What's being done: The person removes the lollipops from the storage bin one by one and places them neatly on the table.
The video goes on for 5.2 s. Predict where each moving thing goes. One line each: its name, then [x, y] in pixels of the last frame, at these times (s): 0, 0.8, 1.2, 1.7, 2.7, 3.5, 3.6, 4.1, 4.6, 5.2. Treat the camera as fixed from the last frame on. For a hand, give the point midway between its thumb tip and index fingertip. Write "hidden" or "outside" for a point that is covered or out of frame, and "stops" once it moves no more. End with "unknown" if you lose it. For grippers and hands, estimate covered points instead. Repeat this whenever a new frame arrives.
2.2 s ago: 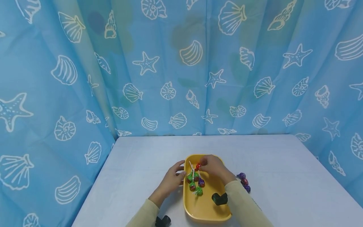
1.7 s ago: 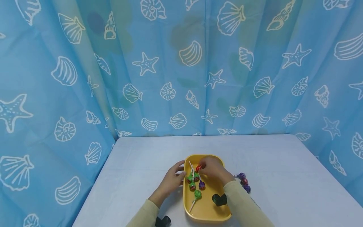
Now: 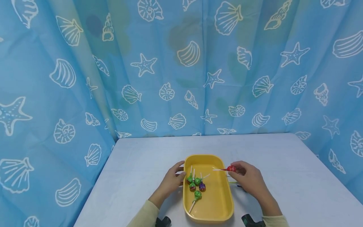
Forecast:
red lollipop: [230, 168] [243, 177] [247, 183] [247, 193] stops
right hand: [231, 167] [243, 175] [247, 181] [247, 191] [250, 184] [228, 168] [225, 166] [217, 161] [210, 162] [203, 172]

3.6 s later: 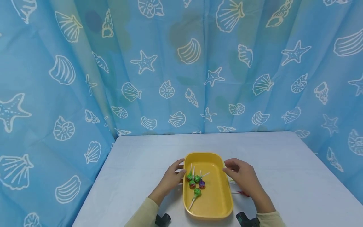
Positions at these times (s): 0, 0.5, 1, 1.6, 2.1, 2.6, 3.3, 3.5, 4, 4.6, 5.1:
green lollipop: [197, 178] [197, 178] [197, 178] [197, 178] [196, 179] [195, 180] [198, 176] [199, 174] [205, 171] [218, 173] [230, 175]
right hand: [225, 164] [217, 159] [210, 160] [203, 170] [198, 176] [197, 178] [200, 174] [201, 173] [207, 169] [218, 171] [229, 173]

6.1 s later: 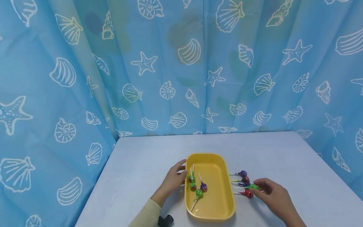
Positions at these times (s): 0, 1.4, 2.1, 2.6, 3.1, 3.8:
green lollipop: [252, 187] [249, 200] stops
right hand: [251, 183] [248, 197] [249, 198] [249, 191] [243, 181] [231, 171]

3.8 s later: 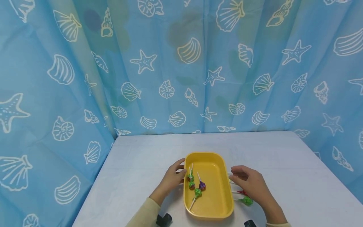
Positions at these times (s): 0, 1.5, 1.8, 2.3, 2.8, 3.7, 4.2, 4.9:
purple lollipop: [202, 185] [202, 185] [202, 185] [202, 185] [202, 178] [202, 180] [204, 175] [213, 170]
right hand: [230, 170] [206, 166] [202, 172] [201, 180] [202, 178] [203, 180] [205, 176] [214, 169]

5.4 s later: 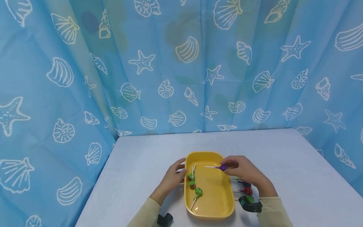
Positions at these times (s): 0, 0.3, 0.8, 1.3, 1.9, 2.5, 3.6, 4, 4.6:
purple lollipop: [222, 167] [231, 166] [249, 168] [263, 171] [265, 174] [266, 173] hidden hidden [266, 174]
right hand: [223, 166] [231, 164] [248, 166] [260, 169] [264, 172] [264, 170] [246, 160] [235, 158] [221, 155]

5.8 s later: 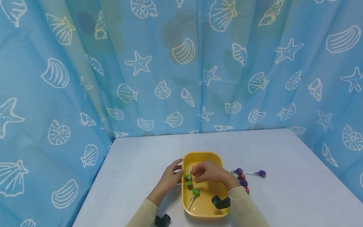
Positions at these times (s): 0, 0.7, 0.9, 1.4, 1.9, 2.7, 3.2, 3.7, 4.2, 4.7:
green lollipop: [196, 193] [196, 193] [195, 193] [195, 191] [196, 186] [202, 179] [208, 174] [212, 172] [218, 169] [223, 168]
right hand: [196, 175] [196, 186] [197, 188] [198, 187] [200, 183] [204, 177] [209, 171] [213, 169] [218, 166] [223, 165]

